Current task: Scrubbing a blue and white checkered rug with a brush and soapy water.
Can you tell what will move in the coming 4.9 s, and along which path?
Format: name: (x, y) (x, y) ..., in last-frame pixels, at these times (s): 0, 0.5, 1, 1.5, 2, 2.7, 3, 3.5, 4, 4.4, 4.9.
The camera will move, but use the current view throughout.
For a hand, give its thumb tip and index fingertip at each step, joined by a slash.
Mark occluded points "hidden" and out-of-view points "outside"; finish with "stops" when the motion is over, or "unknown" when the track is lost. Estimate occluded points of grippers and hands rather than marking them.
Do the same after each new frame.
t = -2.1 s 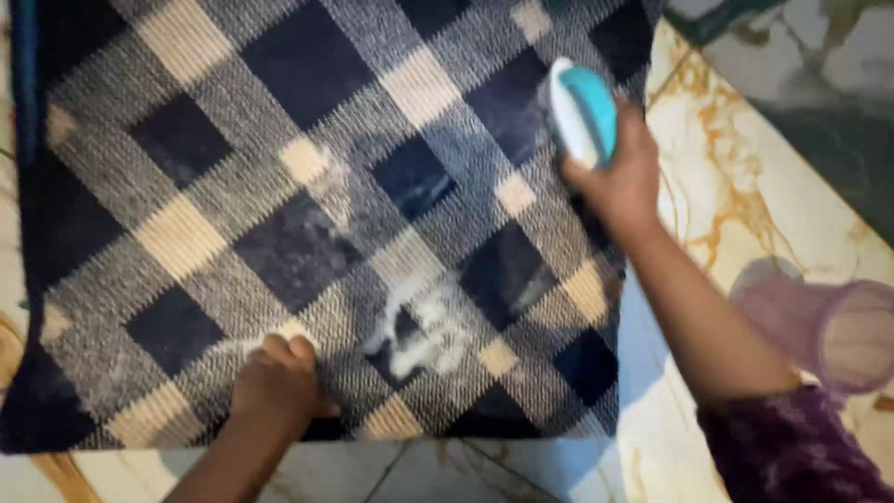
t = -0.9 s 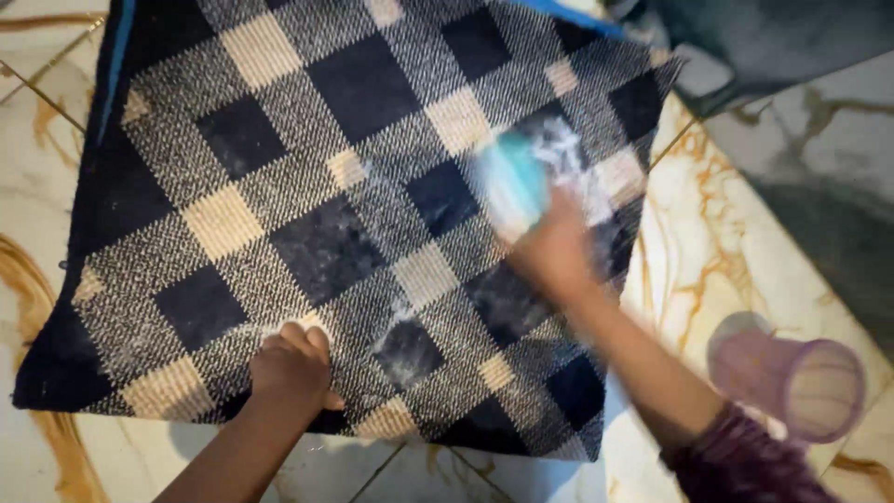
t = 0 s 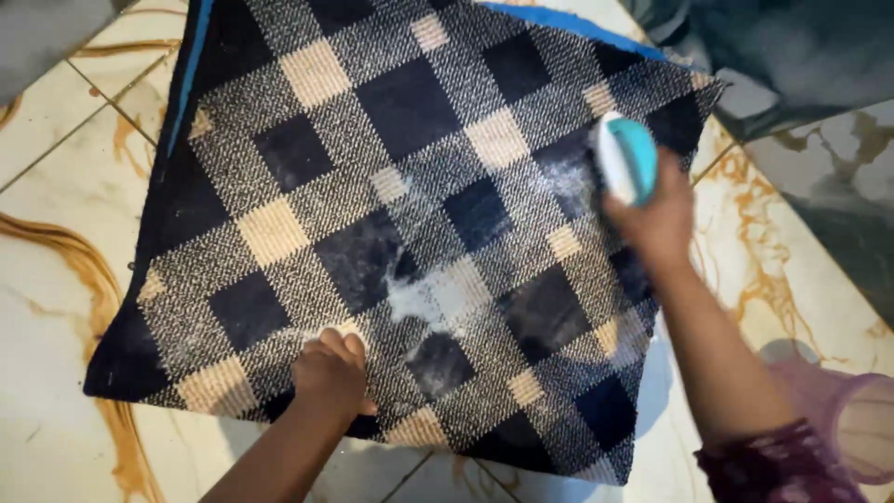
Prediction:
white and teal scrub brush: (626, 161) (649, 161) (641, 149) (657, 185) (559, 234) (409, 286) (415, 256) (431, 362) (375, 278) (329, 170) (313, 186)
left hand: (374, 411)/(339, 353) (375, 407)/(345, 344) (380, 394)/(353, 338) (380, 399)/(358, 345) (377, 417)/(356, 354) (327, 298)/(309, 284) (444, 298)/(410, 239) (448, 394)/(477, 374) (374, 293)/(394, 267) (332, 197)/(341, 173) (324, 211)/(343, 169)
right hand: (608, 198)/(651, 152) (612, 191)/(654, 168) (602, 182)/(658, 152) (612, 210)/(657, 199) (536, 273)/(578, 249) (457, 326)/(489, 283) (579, 370)/(596, 338) (534, 366)/(569, 339) (531, 371)/(567, 343) (536, 375)/(571, 346) (538, 374)/(575, 346)

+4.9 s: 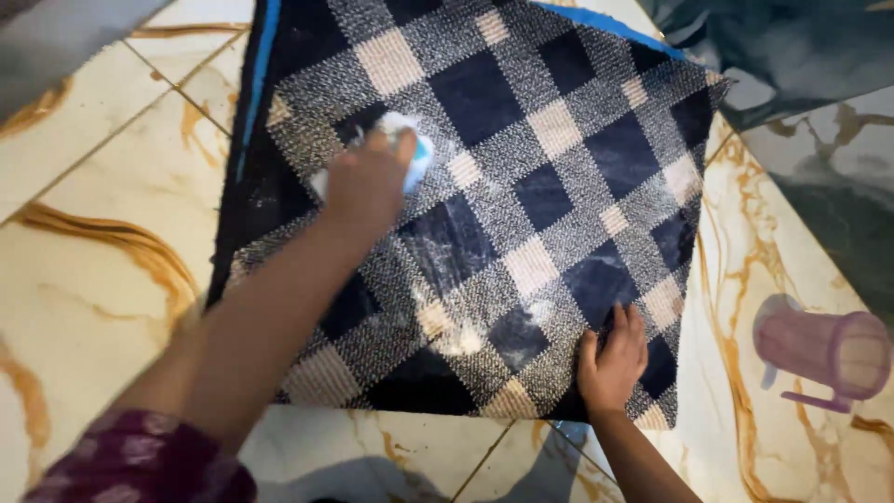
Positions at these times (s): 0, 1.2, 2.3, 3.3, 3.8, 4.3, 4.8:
white and teal scrub brush: (377, 165) (306, 325) (364, 324) (346, 194) (363, 218) (347, 201) (293, 194)
left hand: (396, 189)/(414, 147) (326, 329)/(342, 298) (406, 330)/(403, 329) (402, 199)/(366, 172) (344, 199)/(359, 196) (292, 362)/(278, 325) (299, 382)/(294, 332)
right hand: (589, 332)/(621, 305) (586, 328)/(616, 301) (580, 321)/(611, 295) (581, 325)/(612, 298) (553, 291)/(574, 271) (345, 251)/(362, 166) (317, 247)/(292, 182)

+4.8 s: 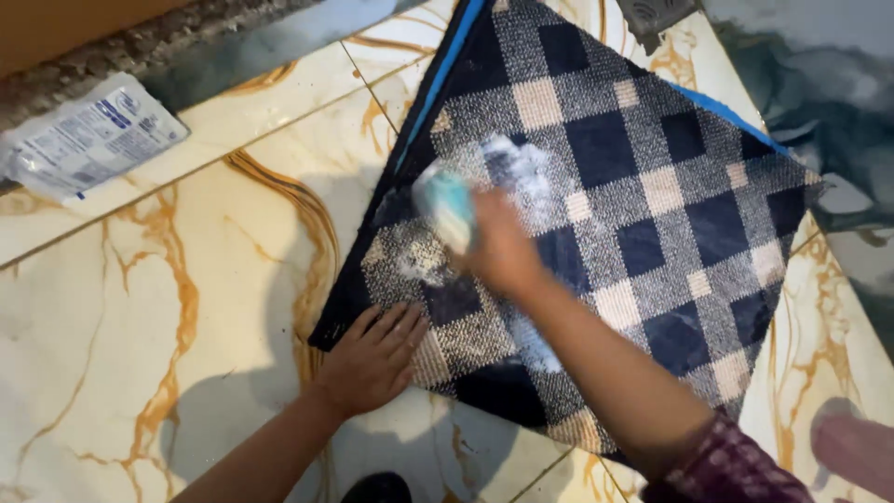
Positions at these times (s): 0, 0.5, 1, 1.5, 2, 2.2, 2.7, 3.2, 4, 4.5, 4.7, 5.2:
white and teal scrub brush: (446, 208) (405, 250) (452, 254) (506, 219) (519, 110) (468, 143) (436, 254) (458, 144) (478, 200) (488, 186) (513, 85) (480, 64)
left hand: (415, 365)/(422, 320) (410, 367)/(422, 320) (412, 363)/(420, 316) (429, 311)/(429, 275) (454, 288)/(454, 232) (451, 289)/(450, 233) (443, 297)/(436, 254) (443, 293)/(447, 239) (437, 291)/(432, 255) stops
right hand: (456, 254)/(459, 197) (434, 271)/(432, 200) (478, 276)/(478, 213) (517, 257)/(515, 200) (520, 150)/(543, 90) (477, 186)/(490, 121) (469, 275)/(447, 214) (473, 186)/(479, 123) (497, 235)/(487, 176) (505, 225)/(496, 158) (511, 127)/(530, 59) (480, 109)/(500, 53)

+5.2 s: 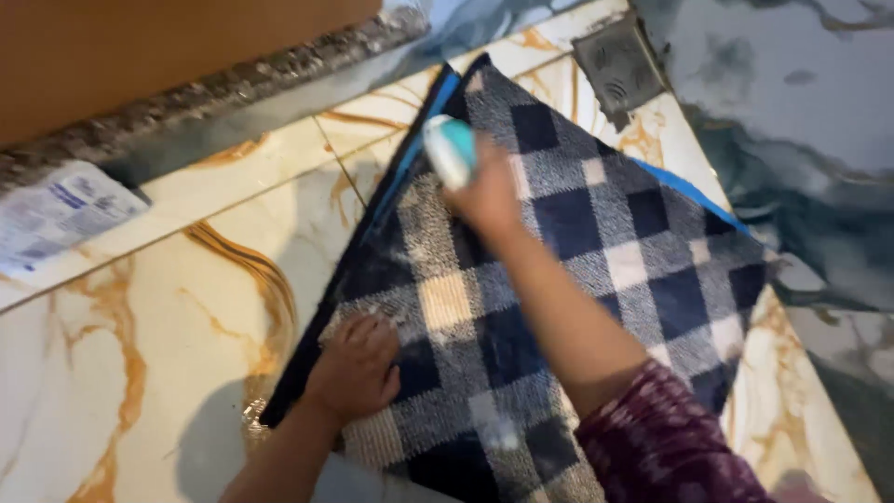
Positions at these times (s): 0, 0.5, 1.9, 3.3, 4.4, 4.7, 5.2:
white and teal scrub brush: (450, 151) (442, 226) (598, 329) (431, 303) (585, 366) (428, 444) (558, 335)
left hand: (398, 377)/(395, 339) (396, 379)/(395, 339) (370, 430)/(367, 377) (334, 466)/(334, 414) (323, 471)/(334, 422) stops
right hand: (450, 192)/(468, 142) (454, 257)/(450, 218) (566, 349)/(614, 340) (433, 345)/(456, 284) (559, 400)/(599, 351) (447, 472)/(459, 414) (551, 371)/(582, 317)

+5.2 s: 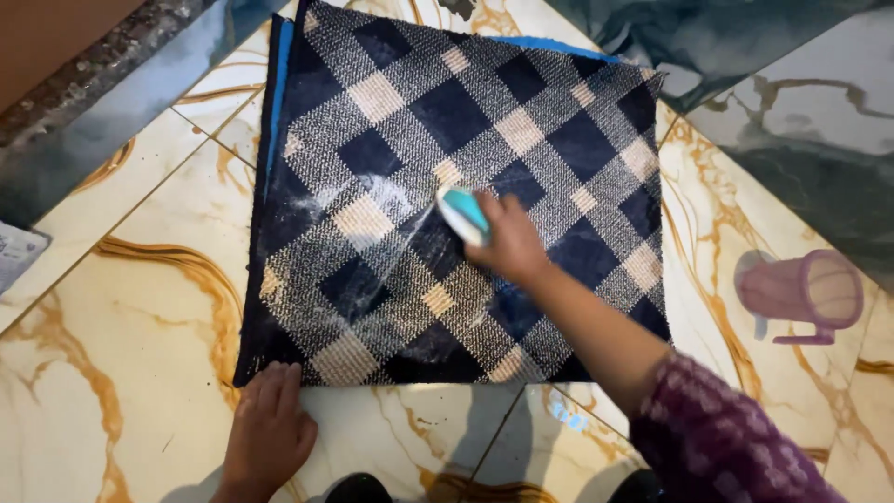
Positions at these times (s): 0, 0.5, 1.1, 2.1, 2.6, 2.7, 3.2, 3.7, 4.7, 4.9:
white and teal scrub brush: (464, 217) (477, 238) (601, 261) (640, 287) (671, 264) (678, 267) (608, 251) (519, 264) (685, 249) (564, 225)
left hand: (304, 413)/(293, 367) (304, 410)/(296, 366) (303, 413)/(298, 369) (288, 398)/(283, 350) (294, 401)/(291, 344) (298, 403)/(295, 345) (293, 412)/(291, 353) (290, 413)/(284, 358) (297, 410)/(289, 357) (295, 418)/(290, 359)
right hand: (471, 251)/(477, 193) (482, 270)/(496, 217) (591, 296)/(612, 245) (613, 302)/(661, 292) (646, 281)/(689, 265) (645, 282)/(694, 266) (585, 273)/(629, 243) (507, 294)/(538, 248) (652, 255)/(690, 248) (540, 256)/(585, 221)

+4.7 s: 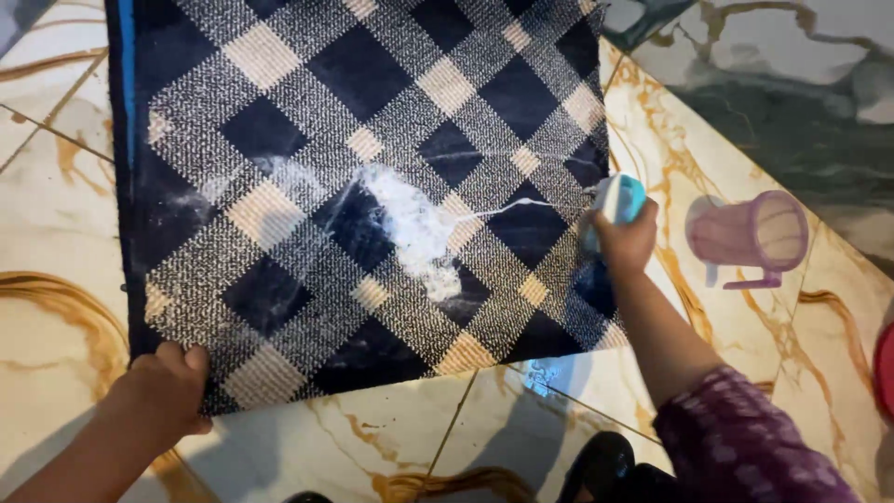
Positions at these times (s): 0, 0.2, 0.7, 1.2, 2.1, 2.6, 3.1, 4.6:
white and teal scrub brush: (619, 201) (491, 185) (626, 160) (458, 144) (614, 54) (482, 71) (375, 108) (521, 218)
left hand: (205, 429)/(184, 372) (204, 438)/(186, 374) (203, 444)/(182, 381) (193, 447)/(179, 381) (195, 438)/(178, 378) (173, 407)/(167, 387) (190, 399)/(188, 378) (187, 438)/(174, 368)
right hand: (587, 210)/(624, 199) (467, 224)/(514, 179) (597, 168)/(642, 154) (453, 185)/(474, 125) (587, 78)/(634, 61) (470, 119)/(495, 70) (380, 154)/(390, 89) (505, 246)/(540, 209)

